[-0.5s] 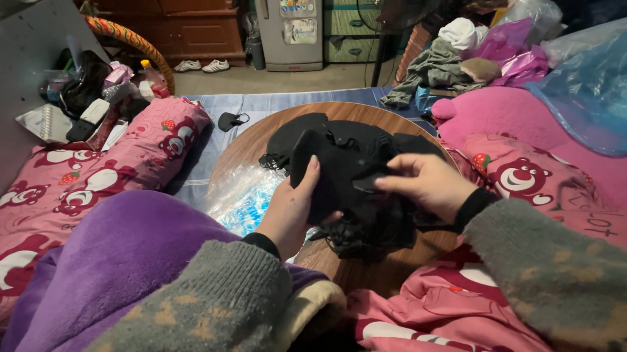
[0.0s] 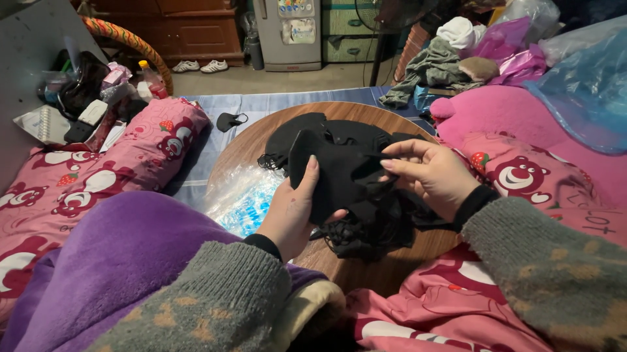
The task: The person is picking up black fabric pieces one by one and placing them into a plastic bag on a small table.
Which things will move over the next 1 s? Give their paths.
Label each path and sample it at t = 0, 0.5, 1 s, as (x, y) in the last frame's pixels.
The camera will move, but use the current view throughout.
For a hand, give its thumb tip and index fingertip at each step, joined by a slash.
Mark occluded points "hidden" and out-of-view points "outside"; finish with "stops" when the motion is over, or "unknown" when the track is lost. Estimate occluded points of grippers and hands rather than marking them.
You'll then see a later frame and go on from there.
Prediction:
stack of black fabric masks: (337, 178) (341, 185) (358, 199)
left hand: (321, 149)/(333, 170) (323, 159)/(331, 180) (371, 190)/(360, 203)
right hand: (383, 164)/(383, 151) (388, 157)/(384, 153) (355, 177)/(356, 172)

